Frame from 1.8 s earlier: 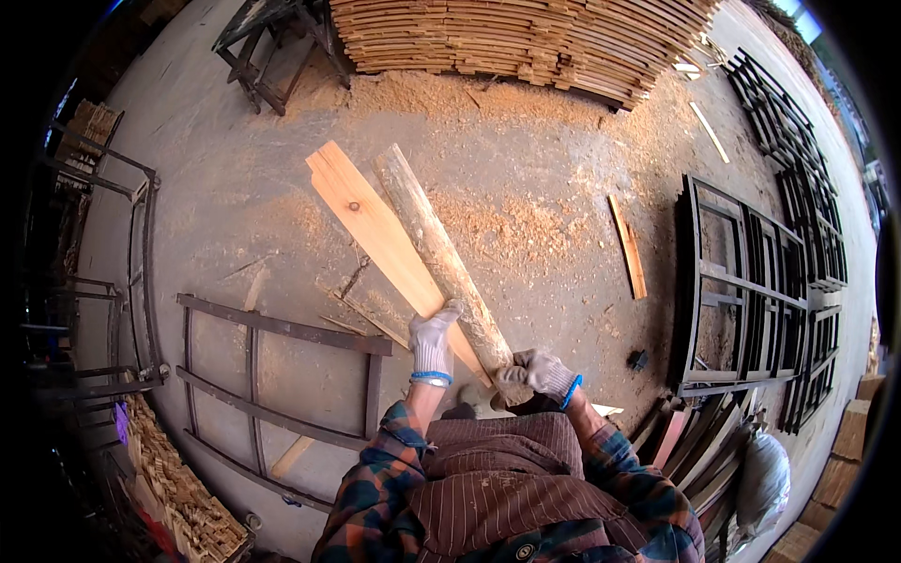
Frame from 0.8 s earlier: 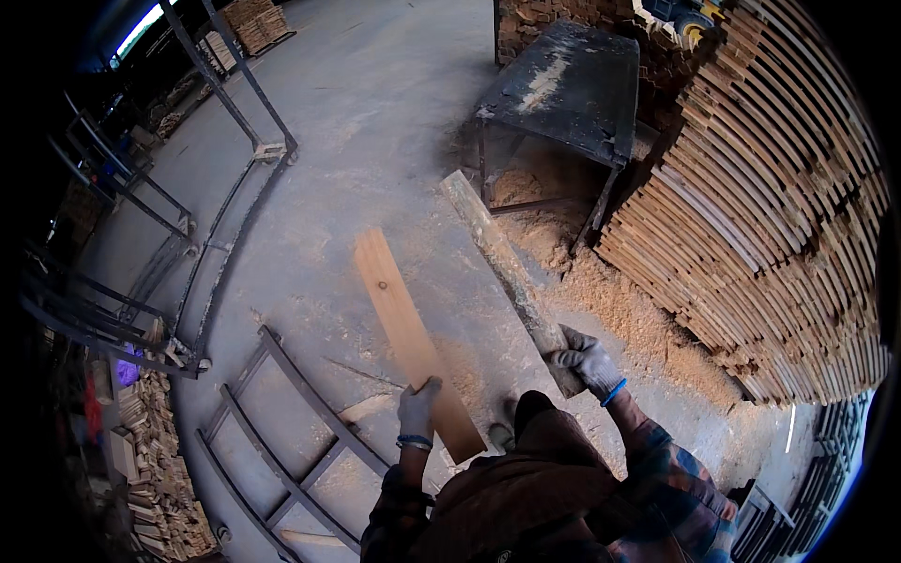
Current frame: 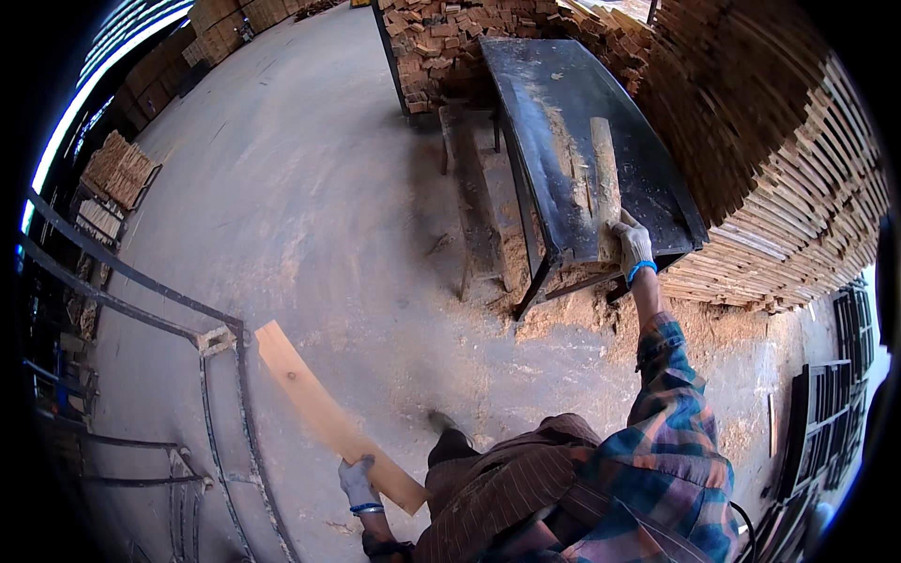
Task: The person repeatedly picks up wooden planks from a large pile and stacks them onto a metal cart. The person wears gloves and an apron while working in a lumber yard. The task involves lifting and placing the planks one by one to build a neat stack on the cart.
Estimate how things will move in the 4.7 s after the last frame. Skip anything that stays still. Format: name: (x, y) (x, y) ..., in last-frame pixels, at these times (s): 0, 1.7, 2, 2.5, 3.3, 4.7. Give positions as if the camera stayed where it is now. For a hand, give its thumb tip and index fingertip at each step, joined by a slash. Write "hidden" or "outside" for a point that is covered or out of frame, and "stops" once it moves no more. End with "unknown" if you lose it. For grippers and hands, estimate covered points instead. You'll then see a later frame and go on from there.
thin broken wooden slat: (329, 419) (465, 84) (519, 67) (525, 88) (529, 74) outside
left hand: (369, 453)/(360, 444) (426, 80)/(423, 95) (490, 69)/(479, 72) (531, 83)/(531, 100) (520, 69)/(523, 67) outside
right hand: (610, 220)/(609, 205) (478, 97)/(484, 86) (524, 74)/(543, 69) (548, 81)/(557, 90) (560, 79)/(548, 91) outside

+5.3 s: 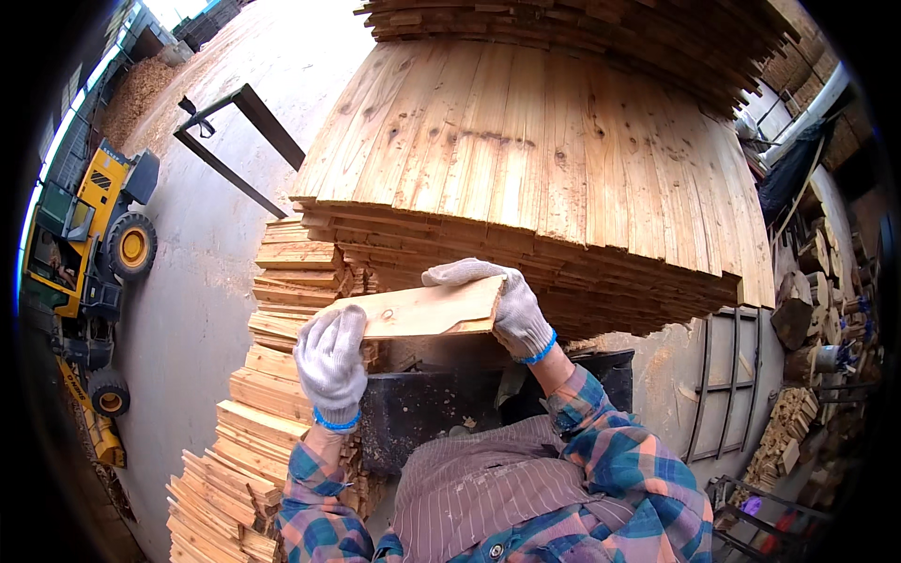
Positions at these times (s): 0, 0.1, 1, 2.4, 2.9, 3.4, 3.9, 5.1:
thin broken wooden slat: (415, 311) (422, 278) (331, 139) (377, 57) (374, 62) (377, 60) (372, 66) hidden
left hand: (351, 346)/(360, 309) (361, 330)/(364, 288) (322, 147)/(330, 136) (385, 83)/(368, 76) (375, 90)/(361, 87) (383, 85)/(367, 85) (367, 68)/(341, 65) (351, 493)/(354, 501)
right hand: (466, 314)/(442, 279) (463, 274)/(446, 249) (436, 192)/(433, 146) (482, 220)/(496, 174) (480, 217)/(496, 175) (481, 216)/(495, 171) (483, 215)/(498, 172) (358, 404)/(355, 384)

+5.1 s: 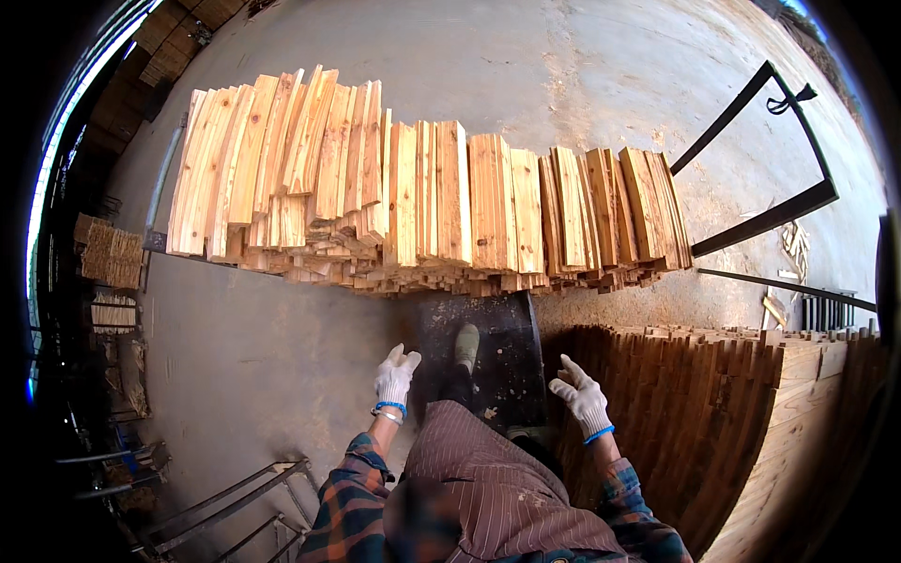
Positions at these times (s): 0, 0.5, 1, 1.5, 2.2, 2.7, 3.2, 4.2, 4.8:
knotty wooden plank: hidden hidden hidden hidden (293, 200) (534, 269) (812, 477) (831, 437) (831, 432)
knotty wooden plank: hidden hidden hidden hidden hidden hidden (754, 420) (750, 447) (748, 448)
left hand: (417, 353)/(401, 346) (403, 317)/(400, 315) (271, 309)/(279, 316) (202, 255)/(209, 252) (336, 309)/(349, 304) (491, 259)/(504, 263) (759, 433)/(762, 408) (765, 485)/(785, 452) (765, 482)/(784, 451)
right hand: (553, 383)/(565, 361) (477, 303)/(493, 296) (465, 294)/(476, 286) (489, 314)/(499, 305) (318, 248)/(326, 235) (518, 338)/(567, 276) (750, 494)/(795, 461) (800, 456)/(816, 437) (799, 453)/(817, 435)

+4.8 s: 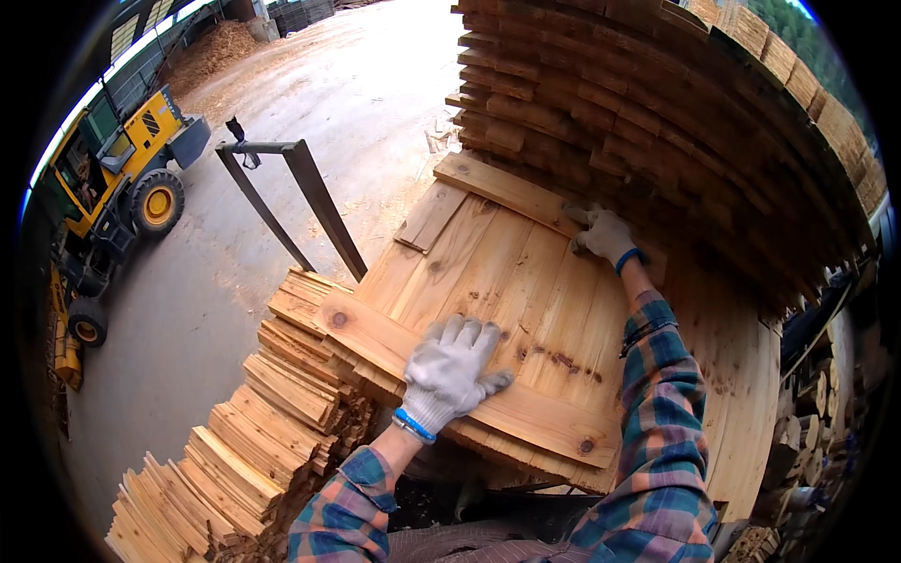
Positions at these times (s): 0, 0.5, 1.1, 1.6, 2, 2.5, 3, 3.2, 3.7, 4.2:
knotty wooden plank: (542, 205) (538, 201) (496, 196) stops
knotty wooden plank: (462, 386) (462, 377) (408, 351) stops
bundle of wooden planks: hidden hidden hidden hidden hidden hidden hidden outside (164, 553) (233, 537)
left hand: (514, 376)/(496, 328) (514, 372)/(500, 324) (483, 360)/(463, 317) outside unknown
right hand: (576, 248)/(569, 208) (580, 244)/(577, 205) (543, 410)/(528, 368) (291, 487)/(273, 460) (227, 526)/(220, 511) outside/(181, 562) unknown

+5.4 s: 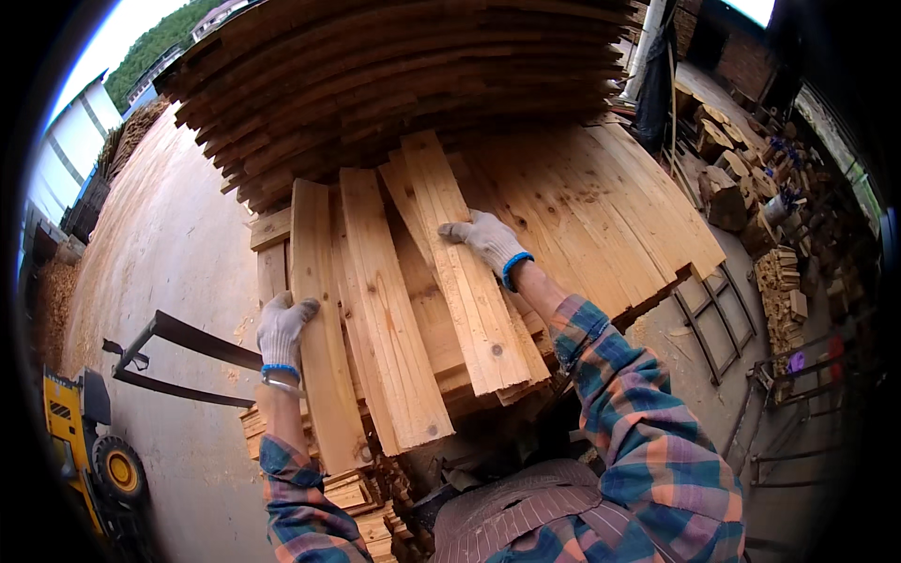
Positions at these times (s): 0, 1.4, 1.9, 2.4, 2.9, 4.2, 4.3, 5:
bundle of wooden planks: (387, 303) (386, 299) (374, 307) (371, 304) (398, 293) (374, 283) (369, 289) (394, 309)
wooden plank: (462, 260) (686, 310) (637, 272) (651, 265) (635, 265) stops
wooden plank: hidden (483, 269) (483, 269) (483, 269) (466, 265) (563, 143) (558, 141) (548, 150)
left hand: (310, 299)/(307, 305) (371, 288)/(344, 261) (364, 292)/(337, 265) (357, 290)/(329, 266) (388, 284)/(349, 258) (373, 307)/(333, 286) (372, 308)/(332, 287) (421, 275)/(385, 252)
right hand: (440, 231)/(457, 229) (699, 290)/(698, 288) (667, 280)/(632, 258) (656, 274)/(626, 261) (437, 270)/(453, 197) (564, 153)/(541, 141) (557, 154)/(536, 140) (495, 245)/(489, 213)

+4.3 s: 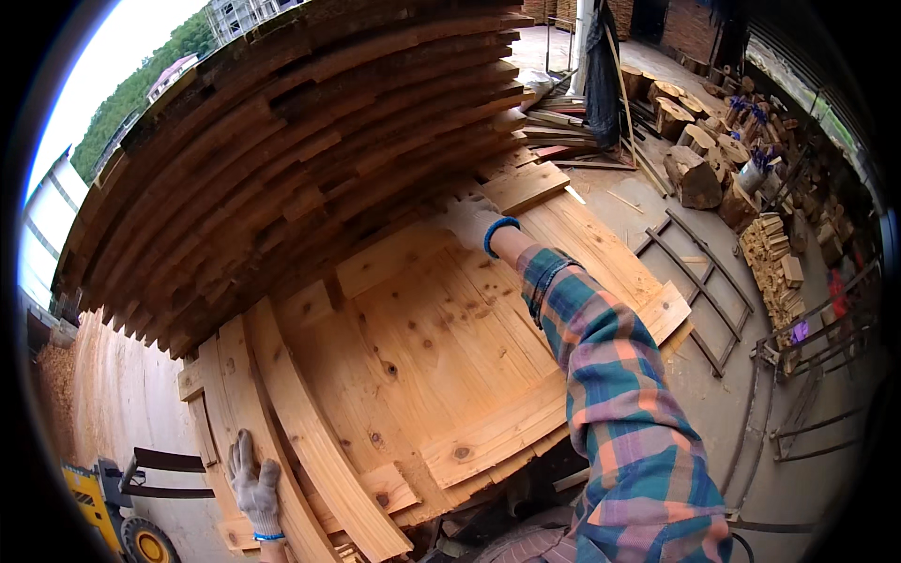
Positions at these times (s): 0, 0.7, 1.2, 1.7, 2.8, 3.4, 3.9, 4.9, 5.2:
bundle of wooden planks: (282, 429) (302, 452) (309, 436) (283, 446) (262, 446) (243, 453) (249, 466) hidden hidden
wooden plank: (450, 228) (407, 279) (407, 279) (407, 279) (407, 279) (407, 279) (407, 279) hidden hidden
left hand: (274, 465)/(244, 440) (312, 429)/(277, 406) (338, 450)/(296, 415) (236, 454)/(228, 445) (212, 451)/(203, 445) (310, 539)/(259, 506) (229, 522)/(224, 529) outside unknown
right hand: (463, 233)/(436, 218) (370, 401)/(366, 355) (374, 402)/(368, 366) (325, 424)/(320, 394) (288, 420)/(291, 390) (305, 421)/(291, 387) (290, 417)/(280, 383) outside outside

